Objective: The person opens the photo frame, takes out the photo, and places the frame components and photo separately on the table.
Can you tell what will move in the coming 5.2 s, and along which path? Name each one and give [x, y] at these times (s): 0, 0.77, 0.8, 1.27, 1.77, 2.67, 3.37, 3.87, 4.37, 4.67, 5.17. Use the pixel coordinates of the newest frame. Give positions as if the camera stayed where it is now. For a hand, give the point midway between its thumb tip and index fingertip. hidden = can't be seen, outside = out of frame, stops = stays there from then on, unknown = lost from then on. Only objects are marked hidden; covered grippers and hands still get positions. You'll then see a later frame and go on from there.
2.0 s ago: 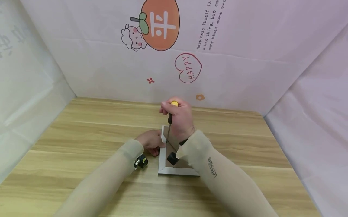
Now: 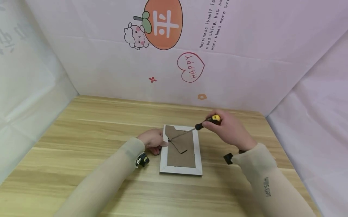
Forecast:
black and yellow screwdriver: [196, 128] [208, 147] [209, 148] [211, 161] [223, 157] [245, 153] stops
left hand: [169, 144] [169, 144] [169, 144] [169, 144] [169, 144] [169, 144] [169, 144] [169, 140] [170, 139] [171, 130] [174, 132]
right hand: [207, 123] [222, 147] [222, 149] [225, 164] [235, 165] [236, 156] [197, 148] [197, 149] [197, 148] [197, 148] [186, 172]

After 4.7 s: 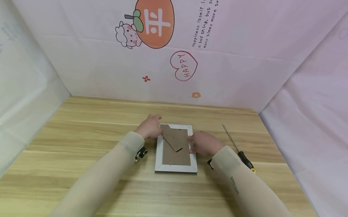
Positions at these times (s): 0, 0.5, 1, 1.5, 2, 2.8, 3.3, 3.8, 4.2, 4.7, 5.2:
black and yellow screwdriver: [238, 150] [238, 150] [238, 150] [238, 150] [238, 150] [238, 150] [238, 150] [234, 142] [233, 131] [230, 123] [202, 128]
left hand: [166, 129] [169, 131] [161, 138] [158, 146] [162, 159] [164, 157] [158, 139] [160, 141] stops
right hand: [192, 146] [182, 170] [188, 175] [200, 173] [204, 165] [204, 160] [233, 155] [248, 161] [249, 141] [254, 125] [228, 127]

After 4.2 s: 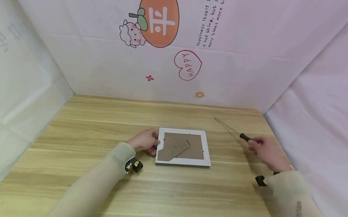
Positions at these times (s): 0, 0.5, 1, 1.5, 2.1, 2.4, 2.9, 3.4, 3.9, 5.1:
black and yellow screwdriver: [239, 134] [237, 126] [210, 132] [201, 133] [198, 130] [199, 131] [197, 129] [187, 123] [187, 122] [162, 125]
right hand: [253, 142] [259, 127] [233, 128] [222, 127] [217, 121] [218, 123] [215, 118] [201, 104] [200, 107] [156, 101]

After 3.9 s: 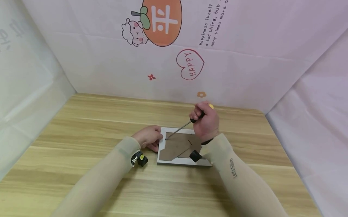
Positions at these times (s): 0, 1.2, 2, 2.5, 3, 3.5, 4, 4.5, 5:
black and yellow screwdriver: [189, 122] [164, 125] [177, 118] [197, 133] [202, 144] [213, 150] [250, 147] [263, 152] [265, 152]
right hand: [202, 107] [158, 100] [186, 100] [214, 130] [218, 149] [230, 156] [259, 159] [270, 164] [243, 156]

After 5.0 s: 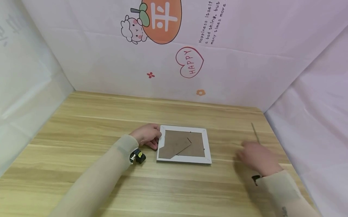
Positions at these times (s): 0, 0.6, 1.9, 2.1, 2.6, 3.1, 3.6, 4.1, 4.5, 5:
white photo frame with brown backing: [184, 144] [186, 145] [190, 143] [191, 143] [188, 148] [186, 147] [185, 145] [183, 143] [184, 142] [185, 140]
left hand: [164, 137] [169, 137] [173, 136] [168, 140] [164, 152] [167, 141] [167, 145] stops
right hand: [242, 153] [211, 164] [217, 144] [214, 144] [202, 147] [202, 151] [199, 151] [198, 150] [199, 148] [198, 147]

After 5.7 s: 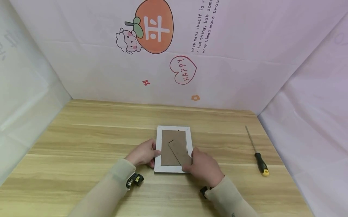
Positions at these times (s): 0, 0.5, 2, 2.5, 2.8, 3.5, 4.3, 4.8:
left hand: [162, 153] [162, 153] [176, 148] [177, 145] [180, 143] [189, 133] [183, 131] [176, 131]
right hand: [191, 164] [190, 165] [194, 155] [196, 149] [197, 143] [194, 138] [179, 147] [176, 147]

